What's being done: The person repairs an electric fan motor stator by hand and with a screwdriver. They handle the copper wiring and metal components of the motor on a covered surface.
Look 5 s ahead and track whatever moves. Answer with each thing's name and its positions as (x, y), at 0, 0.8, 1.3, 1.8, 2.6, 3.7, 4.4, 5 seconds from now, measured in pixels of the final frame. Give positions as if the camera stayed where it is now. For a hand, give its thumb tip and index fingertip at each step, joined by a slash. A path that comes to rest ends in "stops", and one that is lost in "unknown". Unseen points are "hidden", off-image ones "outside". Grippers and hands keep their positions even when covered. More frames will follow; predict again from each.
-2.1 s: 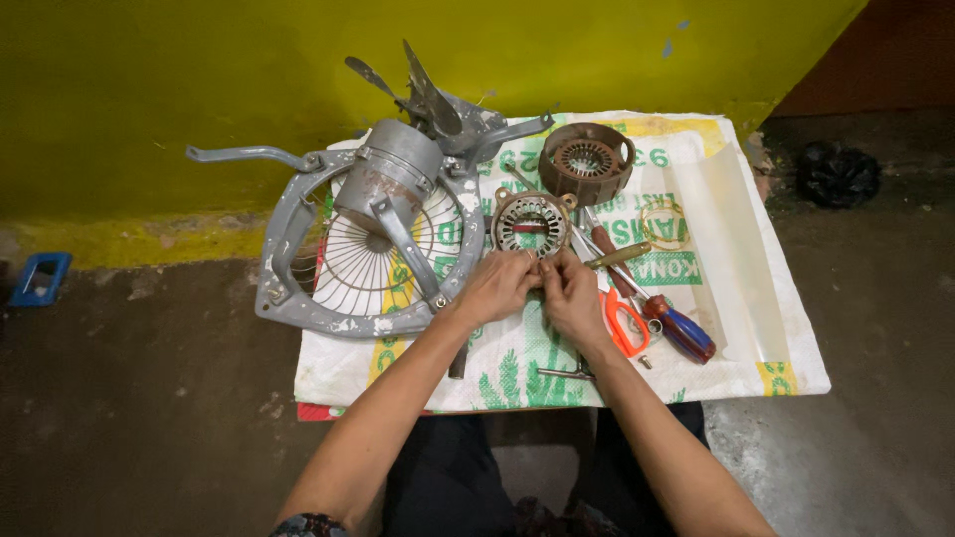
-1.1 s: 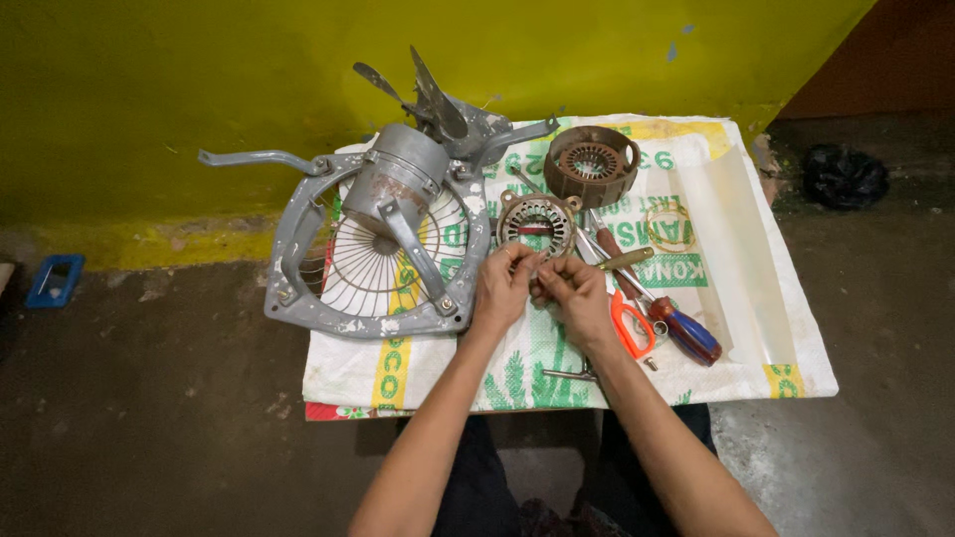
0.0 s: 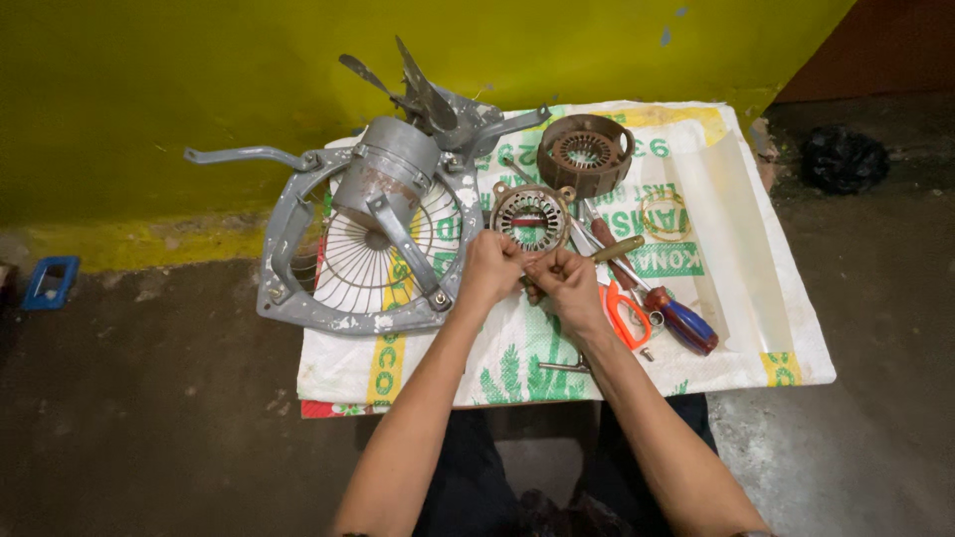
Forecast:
flat brass-colored blade tool: (615, 249) (615, 249) (615, 249) (608, 240) (597, 226) (572, 226) (573, 233) (566, 232)
left hand: (522, 256)/(518, 261) (532, 250)/(527, 258) (532, 251)/(530, 261) (524, 274)/(521, 264) (509, 301)/(520, 285) (520, 307)/(527, 282) stops
right hand: (529, 266)/(534, 274) (533, 264)/(535, 269) (529, 263)/(531, 270) (573, 255)/(579, 251) (573, 256)/(601, 228) (533, 260)/(548, 249) (537, 263)/(545, 255) (531, 264)/(548, 261)

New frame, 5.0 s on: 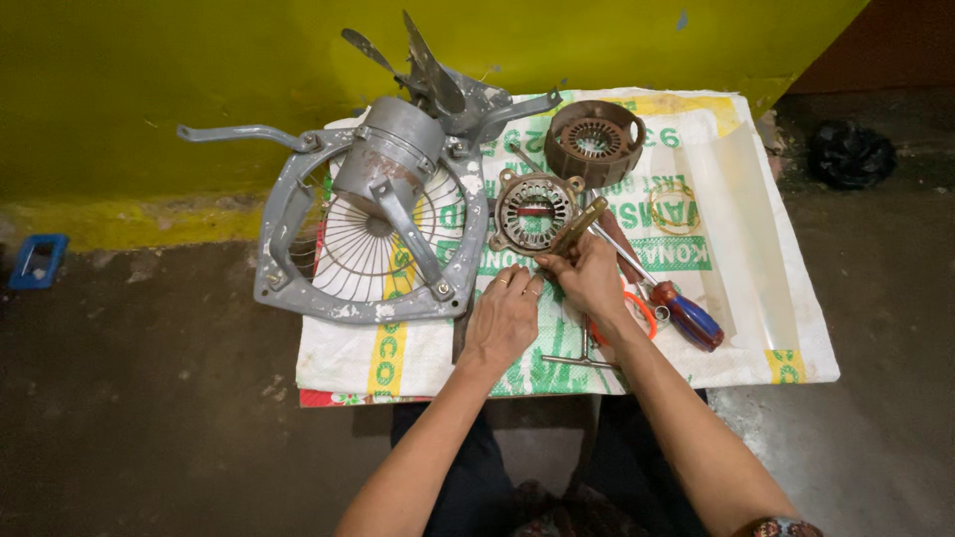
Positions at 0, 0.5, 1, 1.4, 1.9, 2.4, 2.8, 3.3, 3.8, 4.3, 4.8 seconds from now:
left hand: (530, 299)/(536, 279) (530, 301)/(536, 283) (534, 298)/(540, 279) (533, 300)/(538, 282) (533, 301)/(539, 285) (527, 274)/(529, 251) (528, 273)/(533, 272) (523, 277)/(534, 269) stops

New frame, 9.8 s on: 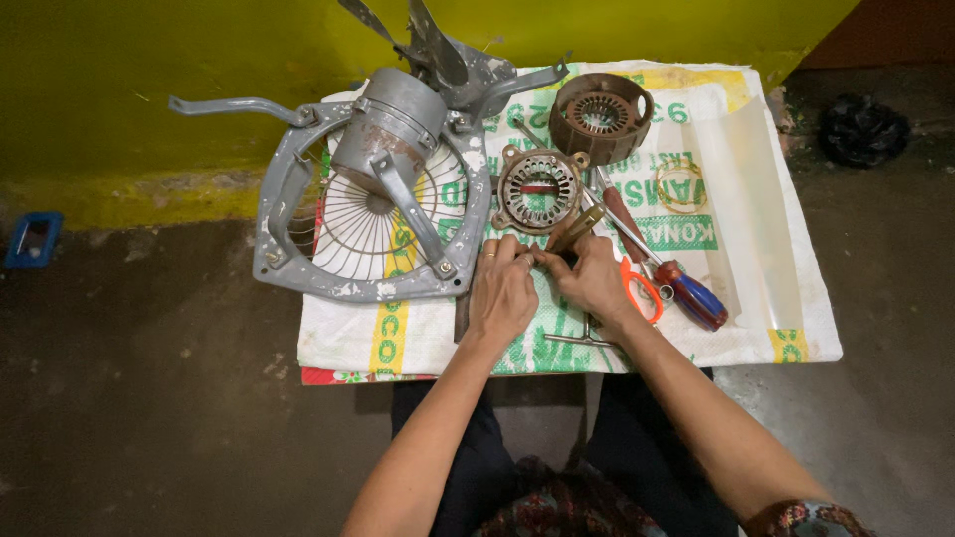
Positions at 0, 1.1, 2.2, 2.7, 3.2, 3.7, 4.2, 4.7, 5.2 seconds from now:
right hand: (539, 254)/(552, 255) (542, 245)/(550, 231) (546, 242)/(551, 234) (542, 244)/(549, 231) (542, 245)/(547, 236) stops

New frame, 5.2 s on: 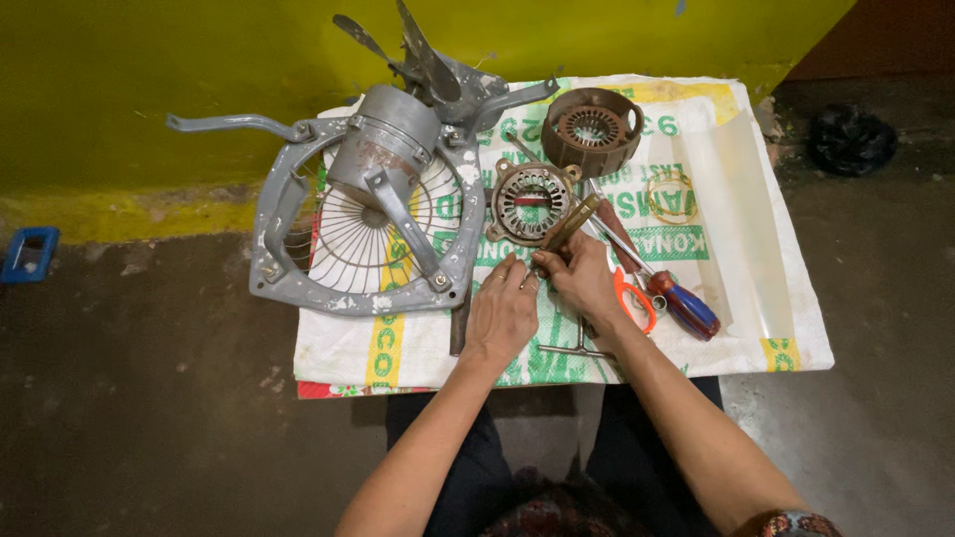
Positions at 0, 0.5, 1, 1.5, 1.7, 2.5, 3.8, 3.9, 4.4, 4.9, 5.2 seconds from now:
flat brass-colored blade tool: (575, 221) (573, 218) (573, 217) (574, 219) (573, 221) (572, 220) (611, 200) stops
small translucent insulation strip: hidden hidden hidden hidden hidden hidden (531, 250) (536, 247) (539, 231) (535, 242) (533, 244)
left hand: (526, 293)/(529, 283) (527, 293)/(529, 283) (526, 294)/(530, 283) (525, 296)/(529, 282) (528, 294)/(530, 283) (526, 295)/(530, 283) (525, 254)/(521, 236) (528, 251)/(527, 241) (529, 236)/(530, 224) (533, 240)/(528, 237) (534, 241)/(529, 238)
right hand: (538, 254)/(545, 248) (537, 250)/(542, 242) (537, 251)/(545, 244) (538, 250)/(544, 244) (538, 249)/(545, 243) (537, 247)/(544, 242) (545, 262)/(545, 231) (547, 257)/(549, 225) (547, 241)/(547, 226) (537, 260)/(538, 229) (535, 257)/(536, 228)

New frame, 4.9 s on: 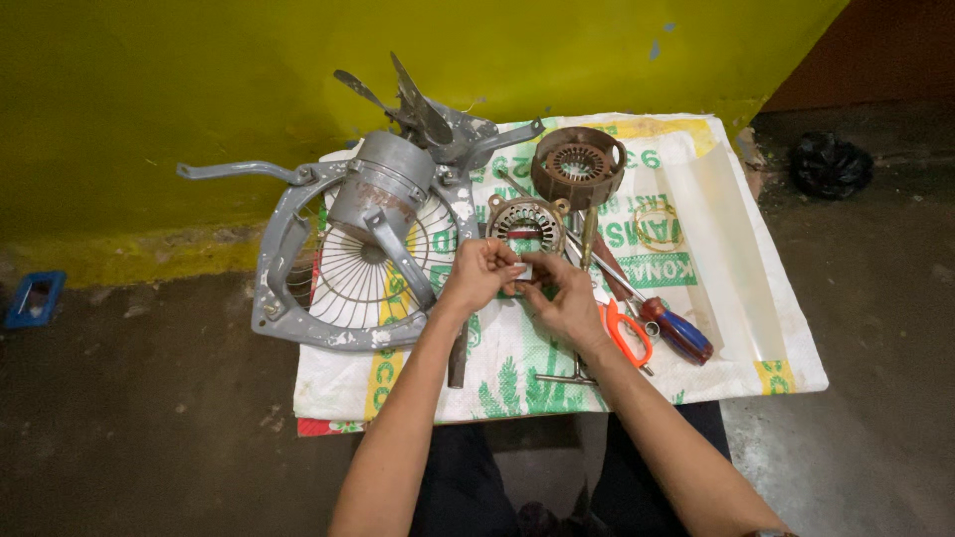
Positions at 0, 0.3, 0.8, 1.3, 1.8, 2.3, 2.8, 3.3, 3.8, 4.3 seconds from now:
right hand: (526, 290)/(526, 259) (524, 286)/(523, 259) (527, 283)/(528, 267) (529, 282)/(531, 268) (535, 273)/(535, 268) stops

